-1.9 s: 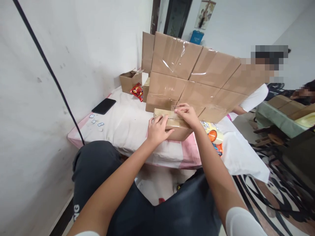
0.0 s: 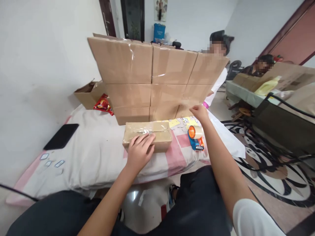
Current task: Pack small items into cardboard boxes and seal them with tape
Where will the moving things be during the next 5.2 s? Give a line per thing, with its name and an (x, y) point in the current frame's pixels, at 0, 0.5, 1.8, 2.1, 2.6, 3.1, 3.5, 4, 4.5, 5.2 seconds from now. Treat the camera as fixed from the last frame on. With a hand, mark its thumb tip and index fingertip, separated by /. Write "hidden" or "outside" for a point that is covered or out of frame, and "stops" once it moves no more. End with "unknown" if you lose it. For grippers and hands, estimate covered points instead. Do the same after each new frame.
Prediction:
small taped cardboard box: (148, 136) (148, 128) (153, 133) (176, 138) stops
left hand: (152, 145)/(158, 135) (152, 140)/(160, 131) (155, 143)/(162, 142) (180, 118)/(182, 119) (196, 119)/(193, 117) (196, 116)/(193, 114) (199, 115)/(195, 112) (203, 116)/(201, 116) (199, 113)/(197, 115) (195, 112)/(192, 113)
right hand: (188, 109)/(190, 112) (188, 119)/(188, 119) (193, 118)/(192, 119) (195, 119)/(193, 120) (197, 119)/(194, 120) (201, 118)/(198, 118) (205, 117)/(202, 118) (203, 116)/(200, 117) (197, 124)/(197, 125) (196, 116)/(194, 118)

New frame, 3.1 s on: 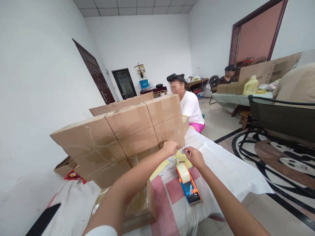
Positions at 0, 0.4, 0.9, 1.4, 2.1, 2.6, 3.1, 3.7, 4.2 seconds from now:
small taped cardboard box: (134, 208) (134, 208) (134, 208) (134, 208) (134, 208) (134, 208) (120, 209) (102, 227) (96, 234)
small white label sticker: (183, 150) (186, 148) (184, 148) (186, 155) (172, 154) (156, 185) (146, 208) outside hidden
left hand: (178, 151)/(176, 148) (181, 148)/(177, 145) (183, 149)/(183, 149) (178, 148)/(178, 150) (167, 151)/(167, 152) (83, 199)/(83, 195) (93, 210)/(95, 209) outside outside
right hand: (185, 151)/(183, 151) (188, 148)/(186, 150) (185, 149)/(184, 150) (187, 158)/(187, 158) (171, 155)/(172, 157) (158, 185)/(158, 190) (146, 211)/(144, 188) outside/(137, 224) outside/(135, 227)

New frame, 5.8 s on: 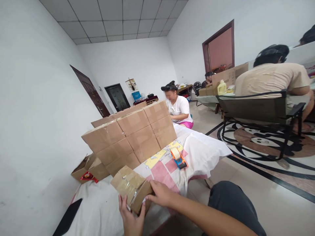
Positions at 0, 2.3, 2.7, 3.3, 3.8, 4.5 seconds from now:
small taped cardboard box: (131, 187) (129, 187) (128, 186) (127, 179) (189, 126) (183, 124)
small white label sticker: (145, 200) (145, 200) (145, 202) (144, 196) (196, 138) (189, 130)
right hand: (146, 200)/(149, 189) (146, 198)/(150, 190) (146, 200)/(150, 191) (145, 192)/(149, 184) (196, 139)/(201, 135) (198, 139)/(200, 139)

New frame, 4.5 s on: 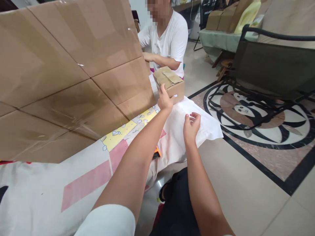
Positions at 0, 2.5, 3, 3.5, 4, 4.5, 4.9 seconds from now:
small cardboard box with flaps: hidden (71, 171) (100, 156) (93, 166) (93, 166) (93, 166) (91, 163)
red snack packet: outside outside outside outside outside outside (0, 161)
right hand: (187, 115)/(190, 114) (43, 207)/(50, 184) (80, 197)/(81, 172) (88, 186)/(87, 167) (94, 174)/(83, 161) outside outside

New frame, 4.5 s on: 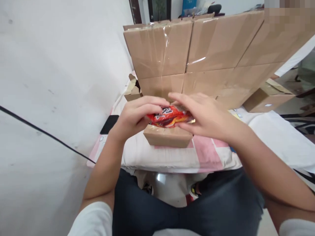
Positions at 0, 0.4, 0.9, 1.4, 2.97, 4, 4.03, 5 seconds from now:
small cardboard box with flaps: (168, 134) (173, 131) (177, 136) (179, 130) (175, 132) (175, 136) stops
red snack packet: (170, 116) (171, 104) (159, 119) (159, 132) hidden hidden hidden hidden
orange and blue tape dispenser: (234, 115) (234, 115) (234, 115) (234, 115) (238, 142) (305, 201) (302, 204) hidden
left hand: (155, 115)/(161, 108) (158, 132)/(154, 104) (164, 155)/(166, 138) (155, 139)/(153, 130) (171, 139)/(173, 127) (229, 193)/(224, 198) (228, 194)/(221, 199) (231, 204)/(217, 165)
right hand: (177, 121)/(171, 100) (178, 107)/(180, 96) (170, 119)/(167, 113) (169, 135)/(169, 134) (228, 134)/(231, 137) (304, 169)/(264, 166) (304, 172)/(264, 166) unknown

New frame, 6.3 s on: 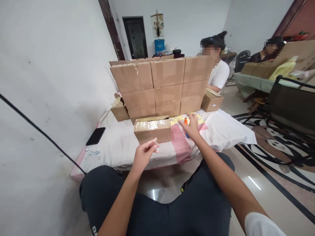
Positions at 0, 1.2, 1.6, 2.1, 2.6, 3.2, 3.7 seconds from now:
strip of clear tape: (156, 147) (148, 116) (149, 120) (152, 123) stops
left hand: (157, 144)/(157, 139) (150, 133)/(147, 117) (149, 135)/(151, 125) (148, 134)/(153, 127) (148, 134)/(152, 126) (146, 137)/(151, 128) (147, 137)/(152, 127)
right hand: (177, 122)/(182, 117) (150, 114)/(152, 109) (152, 119)/(149, 115) (186, 106)/(186, 105) (202, 116)/(201, 114) (200, 120)/(198, 119) (202, 121)/(201, 120)

